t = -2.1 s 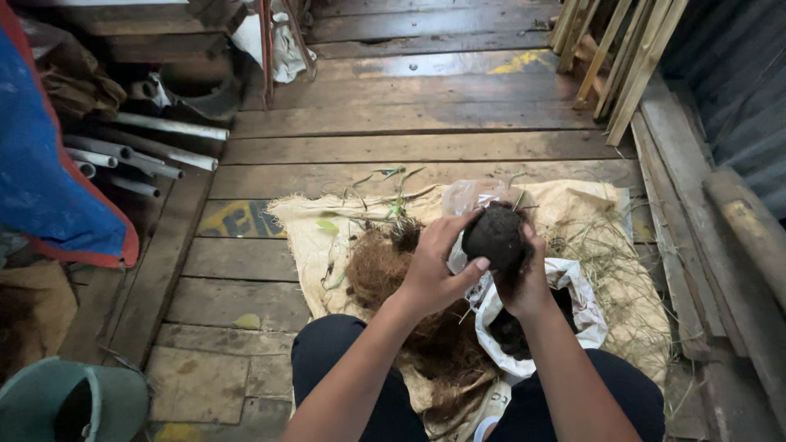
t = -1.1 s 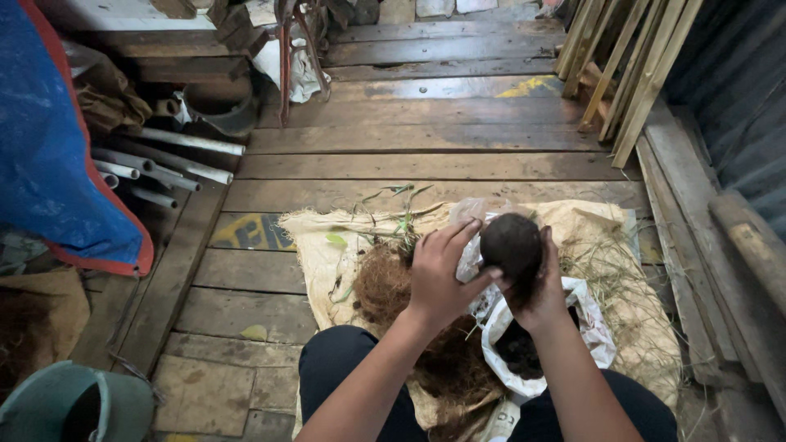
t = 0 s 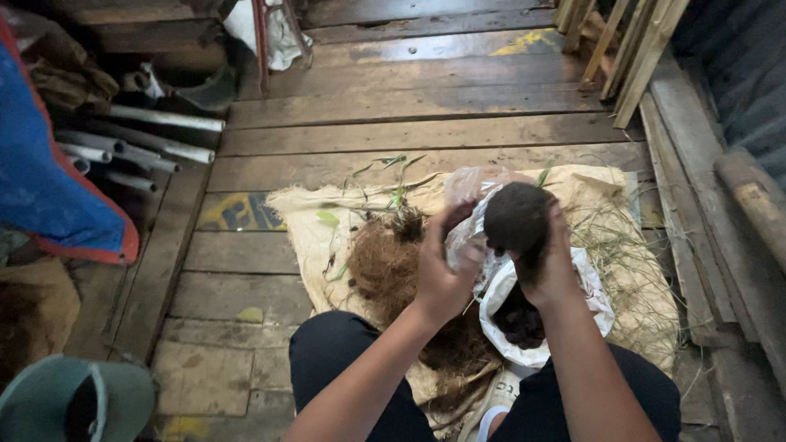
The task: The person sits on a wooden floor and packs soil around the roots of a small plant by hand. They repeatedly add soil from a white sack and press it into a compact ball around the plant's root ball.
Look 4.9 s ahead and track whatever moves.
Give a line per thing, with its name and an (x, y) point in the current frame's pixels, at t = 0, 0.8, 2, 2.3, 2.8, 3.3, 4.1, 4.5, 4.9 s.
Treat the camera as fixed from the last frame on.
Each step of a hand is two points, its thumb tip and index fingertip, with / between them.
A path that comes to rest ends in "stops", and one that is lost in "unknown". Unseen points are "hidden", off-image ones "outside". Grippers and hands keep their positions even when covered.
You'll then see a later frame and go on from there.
dark soil ball with small plant: (517, 217) (465, 251) (453, 261) (452, 260) (456, 266) (464, 272) (456, 280) (449, 281) (447, 282)
handful of dark soil: hidden hidden hidden hidden hidden (539, 318) (555, 313) (556, 321) (550, 320)
left hand: (478, 246)/(469, 206) (496, 264)/(455, 230) (419, 235)/(447, 238) (420, 236)/(449, 238) (424, 241)/(450, 242) (431, 243)/(465, 243) (421, 250)/(455, 248) (412, 253)/(450, 252) (411, 257)/(446, 253)
right hand: (560, 204)/(526, 193) (568, 244)/(520, 219) (487, 317)/(508, 289) (493, 321)/(516, 299) (510, 332)/(513, 324) (550, 301)/(539, 303) (576, 297)/(560, 291) (570, 301)/(558, 298) (565, 299)/(550, 293)

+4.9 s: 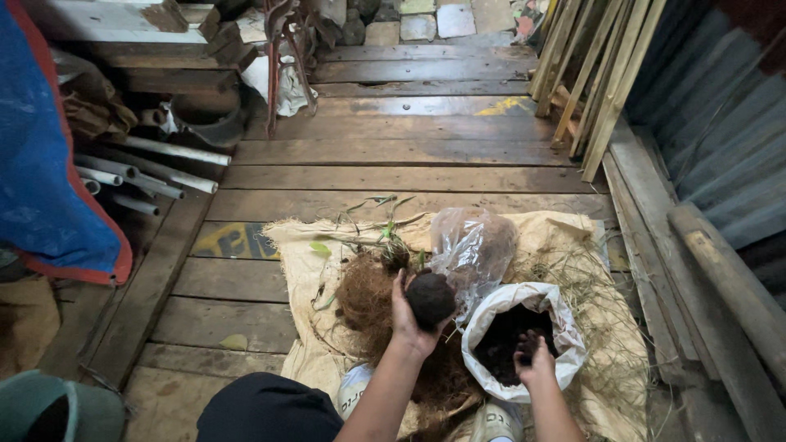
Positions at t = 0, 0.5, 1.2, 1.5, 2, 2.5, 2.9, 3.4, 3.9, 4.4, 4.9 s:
dark soil ball with small plant: (430, 298) (429, 296) (429, 298) (420, 297) (420, 294) (404, 283) (395, 275) (394, 282) (395, 282) (396, 281) (389, 275)
handful of dark soil: (529, 347) (530, 351) (526, 329) (529, 344) (527, 336) (531, 328) (522, 346) (531, 337) (527, 343) (532, 336) (527, 334)
left hand: (397, 274)/(430, 272) (397, 273)/(431, 273) (398, 274)/(432, 274) (389, 276)/(421, 272) (390, 273)/(421, 269) (368, 266)/(398, 256) (354, 257)/(400, 247) (357, 261)/(398, 254) (359, 264)/(405, 257) (358, 263)/(404, 255) (353, 255)/(396, 249)
right hand: (543, 327)/(529, 320) (539, 332)/(531, 335) (526, 312)/(525, 317) (519, 326)/(529, 328) (539, 313)/(546, 329) (556, 309)/(547, 312) (530, 326)/(522, 340) (550, 311)/(558, 318) (538, 322)/(529, 318) (561, 321)/(543, 313) (543, 300)/(528, 313)

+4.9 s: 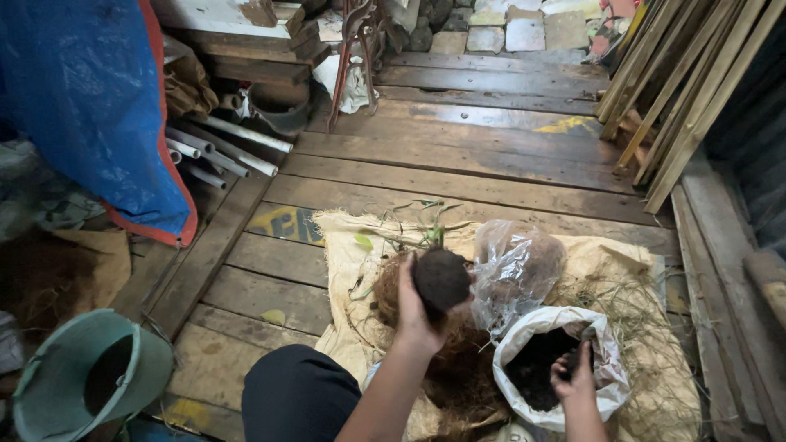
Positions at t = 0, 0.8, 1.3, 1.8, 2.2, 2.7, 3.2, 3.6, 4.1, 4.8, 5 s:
dark soil ball with small plant: (441, 279) (435, 260) (440, 248) (453, 243) (467, 250) (483, 252) (475, 269) (475, 272) (494, 257) (483, 265) (494, 265)
handful of dark soil: (570, 363) (571, 356) (576, 319) (582, 316) (576, 270) (541, 262) (529, 266) (517, 270) (528, 254) (550, 271) (540, 271)
left hand: (408, 253)/(452, 253) (407, 243)/(419, 235) (406, 235)/(448, 231) (424, 231)/(448, 226) (428, 234)/(468, 228) (456, 239)/(475, 236) (436, 239)/(472, 243) (416, 256)/(464, 246) (460, 243)/(487, 237) (451, 248)/(487, 246) (474, 247)/(482, 242)
right hand: (592, 331)/(573, 341) (584, 334)/(573, 331) (564, 327)/(565, 318) (575, 329)/(580, 310) (579, 267)/(574, 246) (550, 254)/(545, 237) (539, 257)/(531, 246) (519, 266)/(521, 254) (530, 251)/(524, 237) (570, 254)/(549, 250) (551, 259)/(541, 253)

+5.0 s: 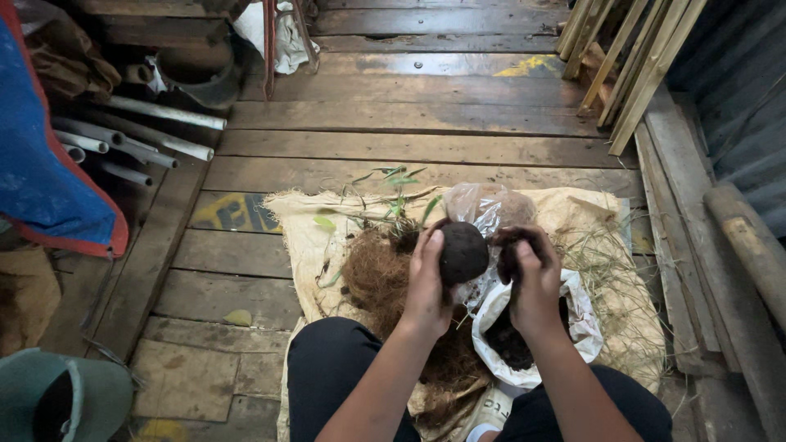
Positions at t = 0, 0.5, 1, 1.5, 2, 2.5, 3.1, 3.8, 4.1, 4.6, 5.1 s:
dark soil ball with small plant: (461, 252) (463, 266) (455, 264) (447, 257) (448, 267) (476, 245) (477, 244) (461, 253) (469, 255) (452, 245) (462, 254)
left hand: (437, 236)/(446, 225) (434, 238)/(465, 241) (437, 243)/(452, 242) (420, 234)/(441, 230) (402, 244)/(435, 234) (486, 254)/(459, 209) (459, 252)/(460, 215) (439, 258)/(451, 224) (487, 275)/(456, 229) (451, 258)/(440, 218) (429, 241)/(446, 211)
right hand: (522, 241)/(511, 234) (475, 271)/(467, 246) (465, 276)/(457, 248) (474, 301)/(477, 230) (487, 270)/(461, 237) (541, 246)/(494, 210) (496, 267)/(501, 220) (494, 255)/(501, 209) (503, 256)/(504, 213) (495, 242)/(468, 216) (511, 244)/(479, 212)

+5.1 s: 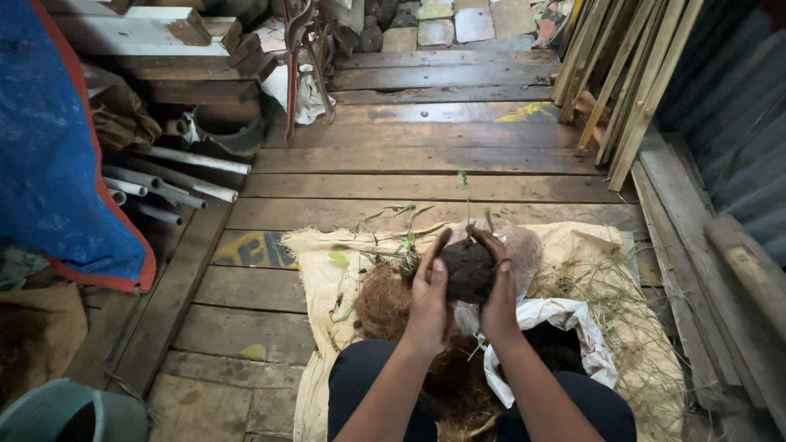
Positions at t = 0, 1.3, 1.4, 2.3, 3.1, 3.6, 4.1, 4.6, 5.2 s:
dark soil ball with small plant: (467, 270) (438, 268) (439, 270) (443, 271) (453, 275) (446, 283) (448, 283) (457, 273) (444, 273)
left hand: (437, 257)/(451, 233) (410, 250)/(428, 248) (399, 254)/(424, 243) (418, 265)/(434, 244) (443, 276)/(449, 260) (439, 276)/(442, 260) (435, 271)/(440, 261) (474, 279)/(450, 252) (404, 271)/(428, 245)
right hand: (510, 260)/(480, 234) (467, 265)/(465, 242) (472, 264)/(468, 236) (457, 269)/(473, 228) (467, 274)/(477, 240) (463, 292)/(459, 263) (467, 293)/(463, 255) (497, 285)/(490, 243) (465, 262)/(453, 248)

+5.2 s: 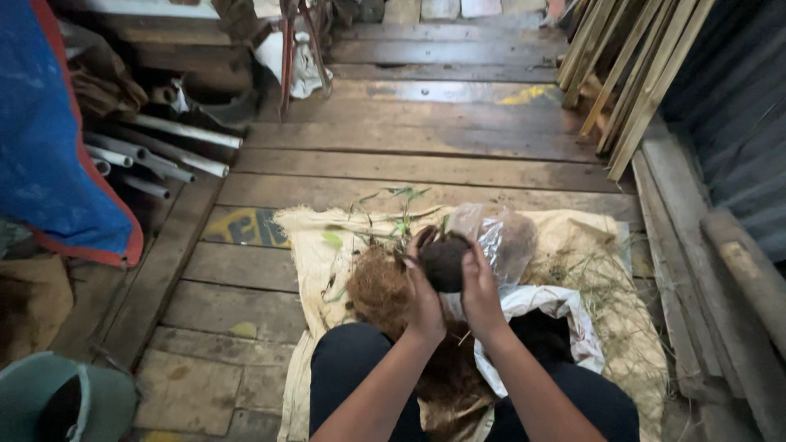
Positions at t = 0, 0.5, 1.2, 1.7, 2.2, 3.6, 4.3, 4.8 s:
dark soil ball with small plant: (445, 262) (456, 267) (464, 255) (476, 262) (477, 262) (465, 272) (479, 275) (458, 285)
left hand: (403, 258)/(429, 231) (409, 260)/(435, 223) (481, 274)/(446, 225) (495, 301)/(464, 234) (472, 274)/(463, 235) (435, 271)/(440, 224) (449, 260)/(460, 229) (403, 246)/(441, 220)
right hand: (467, 250)/(455, 235) (470, 255)/(461, 239) (514, 265)/(480, 224) (513, 252)/(476, 234) (494, 264)/(493, 241) (472, 274)/(466, 242) (488, 271)/(477, 244) (460, 294)/(454, 263)

